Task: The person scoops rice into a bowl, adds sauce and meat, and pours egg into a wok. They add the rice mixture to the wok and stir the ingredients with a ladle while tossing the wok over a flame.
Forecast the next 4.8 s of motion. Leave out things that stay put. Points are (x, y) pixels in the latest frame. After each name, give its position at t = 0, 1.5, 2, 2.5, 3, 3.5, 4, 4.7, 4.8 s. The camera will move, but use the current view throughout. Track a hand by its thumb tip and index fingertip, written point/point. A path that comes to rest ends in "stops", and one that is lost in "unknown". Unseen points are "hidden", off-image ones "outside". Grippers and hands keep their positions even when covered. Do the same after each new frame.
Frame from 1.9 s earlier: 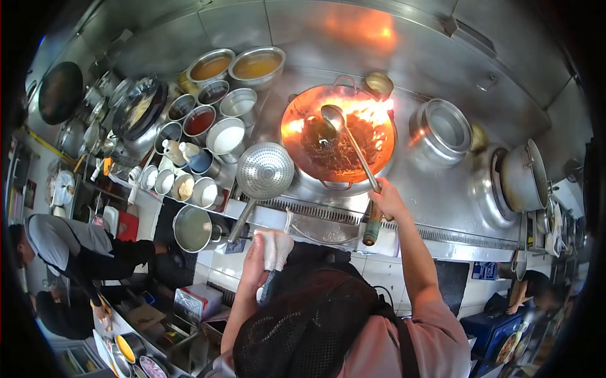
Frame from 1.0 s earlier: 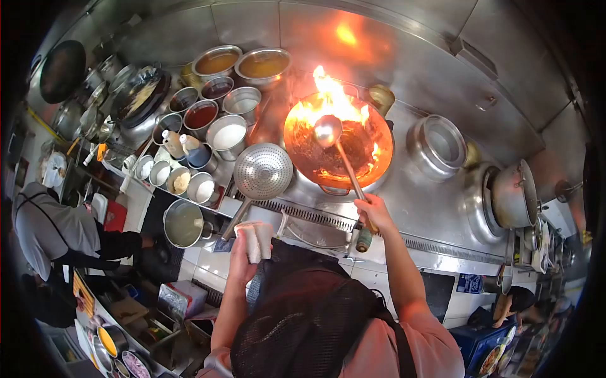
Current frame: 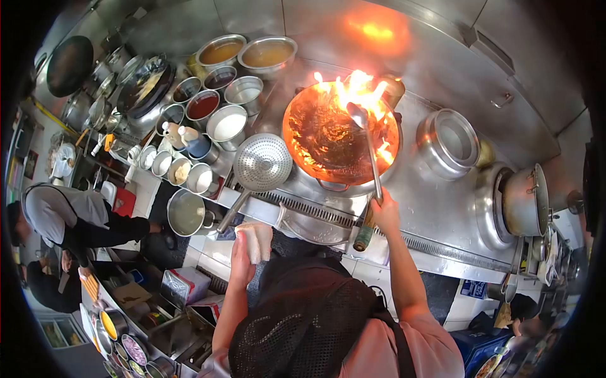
long steel ladle with wooden grip: (371, 151) (366, 163) (357, 156) (353, 165) (365, 180) (397, 171) (392, 172) (289, 36) (272, 32)
black two-handled wok: (341, 134) (341, 134) (341, 134) (342, 133) (342, 133) (341, 133) (339, 132) (272, 75) (260, 69)
folded white cloth: (255, 241) (274, 231) (299, 212) (322, 186) (321, 182) (320, 185) (314, 184) (256, 118) (248, 111)
left hand: (235, 229)/(256, 224) (254, 220)/(276, 215) (281, 199)/(300, 198) (321, 175)/(328, 178) (325, 175)/(325, 175) (329, 179)/(329, 177) (321, 181)/(321, 176) (263, 113)/(260, 110) (253, 104)/(250, 103)
right hand: (376, 198)/(380, 184) (363, 188)/(362, 188) (366, 177)/(364, 178) (372, 185)/(369, 186) (383, 199)/(381, 202) (410, 227)/(416, 202) (395, 243)/(405, 217) (309, 65)/(307, 45) (292, 54)/(290, 38)

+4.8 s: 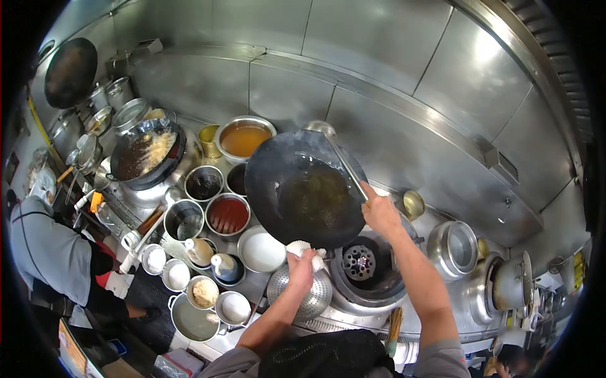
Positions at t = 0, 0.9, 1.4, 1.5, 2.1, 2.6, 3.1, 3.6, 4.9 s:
long steel ladle with wooden grip: (346, 164) (307, 91) (355, 105) (363, 108) (386, 119) (385, 126) (333, 184) (323, 193) (332, 185)
black two-handled wok: (307, 189) (270, 122) (288, 115) (291, 115) (305, 110) (308, 111) (375, 237) (375, 256) (374, 257)
folded white cloth: (304, 253) (282, 180) (286, 184) (285, 184) (283, 176) (283, 183) (337, 288) (342, 305) (342, 305)
left hand: (313, 248)/(305, 242) (293, 177)/(273, 175) (296, 185)/(273, 172) (295, 184)/(273, 170) (293, 181)/(272, 162) (292, 184)/(274, 168) (345, 286)/(345, 282) (352, 303)/(349, 305) (351, 301)/(353, 302)
right hand: (367, 204)/(366, 179) (321, 117)/(318, 111) (362, 139)/(366, 115) (367, 145)/(373, 122) (383, 162)/(392, 142) (381, 175)/(393, 153) (334, 216)/(342, 205) (323, 218)/(332, 209) (333, 214)/(338, 204)

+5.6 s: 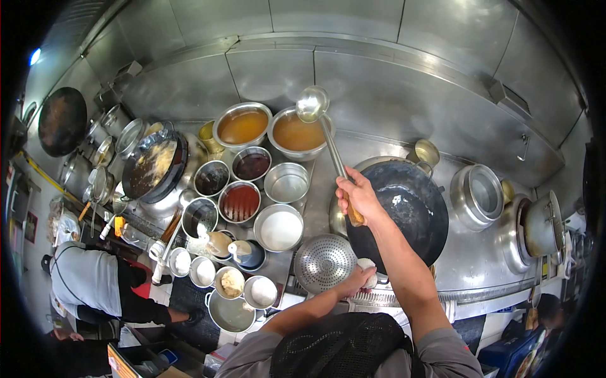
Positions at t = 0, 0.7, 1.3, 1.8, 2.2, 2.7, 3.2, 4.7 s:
long steel ladle with wooden grip: (332, 149) (355, 163) (462, 258) (435, 237) (451, 253) (440, 264) (315, 349) outside
folded white cloth: (366, 270) (368, 272) (392, 282) (335, 314) (336, 305) stops
left hand: (376, 265)/(375, 267) (376, 266)/(376, 268) (395, 274)/(396, 276) (343, 314)/(330, 308) (340, 309)/(328, 297) (335, 323)/(310, 319) outside unknown
right hand: (339, 178)/(344, 167) (364, 197)/(365, 183) (467, 293)/(471, 276) (442, 275)/(445, 259) (464, 292)/(466, 274) (463, 300)/(453, 289) (382, 342)/(362, 345) outside

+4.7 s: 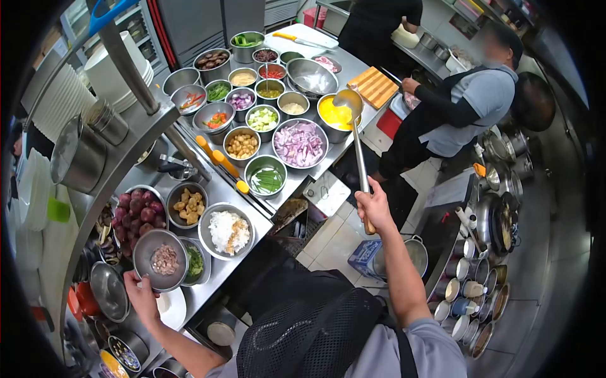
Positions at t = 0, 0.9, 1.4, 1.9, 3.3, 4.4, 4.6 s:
long steel ladle with wooden grip: (360, 156) (369, 151) (376, 153) (385, 159) outside stops
small steel bowl for diced meat: (161, 260) (301, 212) (321, 203) (339, 169) (433, 370) outside outside
left hand: (145, 272)/(141, 274) (284, 215)/(275, 218) (307, 205)/(296, 209) (330, 172)/(322, 176) (432, 368)/(430, 365) (446, 376)/(445, 373) (445, 377)/(445, 374)
right hand: (358, 191)/(365, 175) (375, 183)/(372, 172) (380, 184)/(377, 172) (396, 196)/(391, 186) outside outside outside

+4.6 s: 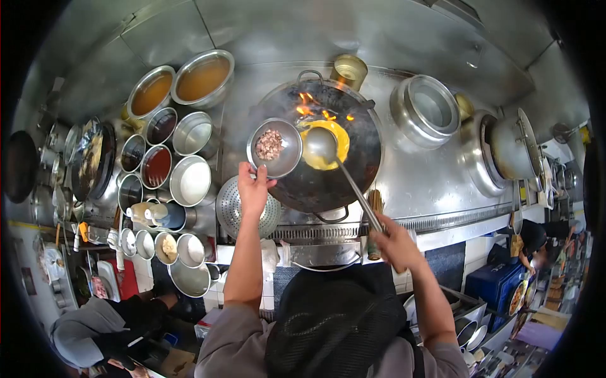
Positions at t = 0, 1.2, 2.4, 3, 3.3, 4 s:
long steel ladle with wooden grip: (354, 187) (395, 157) (365, 186) (363, 194) (381, 192) (358, 173)
small steel bowl for diced meat: (275, 148) (285, 156) outside hidden hidden hidden
steel bowl for rice: outside outside outside outside outside (267, 291)
left hand: (262, 162)/(256, 166) (277, 179)/(267, 176) outside outside outside (276, 310)/(264, 305)
right hand: (375, 227)/(377, 205) (437, 194)/(429, 176) (387, 199)/(378, 187) (383, 196)/(384, 200) (394, 211)/(394, 195) (385, 203)/(379, 184)

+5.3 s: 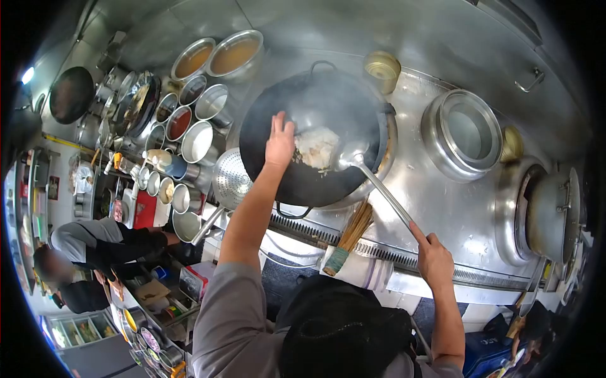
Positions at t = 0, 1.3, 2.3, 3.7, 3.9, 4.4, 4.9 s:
long steel ladle with wooden grip: (383, 191) (333, 214) (336, 218) (309, 175) (302, 175) (305, 201) (327, 201)
folded white cloth: (239, 221) (239, 221) (239, 221) (283, 206) (284, 205) (281, 204) (279, 205)
steel bowl for rice: (308, 135) (177, 356) (178, 375) hidden hidden hidden hidden
left hand: (289, 134)/(289, 126) (197, 350)/(195, 350) (223, 251)/(218, 248) (291, 202)/(293, 197) (292, 202)/(292, 198) stops
right hand: (426, 247)/(414, 221) (352, 237)/(343, 227) (363, 271)/(366, 247) (316, 225)/(325, 202) (310, 235)/(318, 211) (324, 255)/(328, 233) (356, 266)/(355, 236)

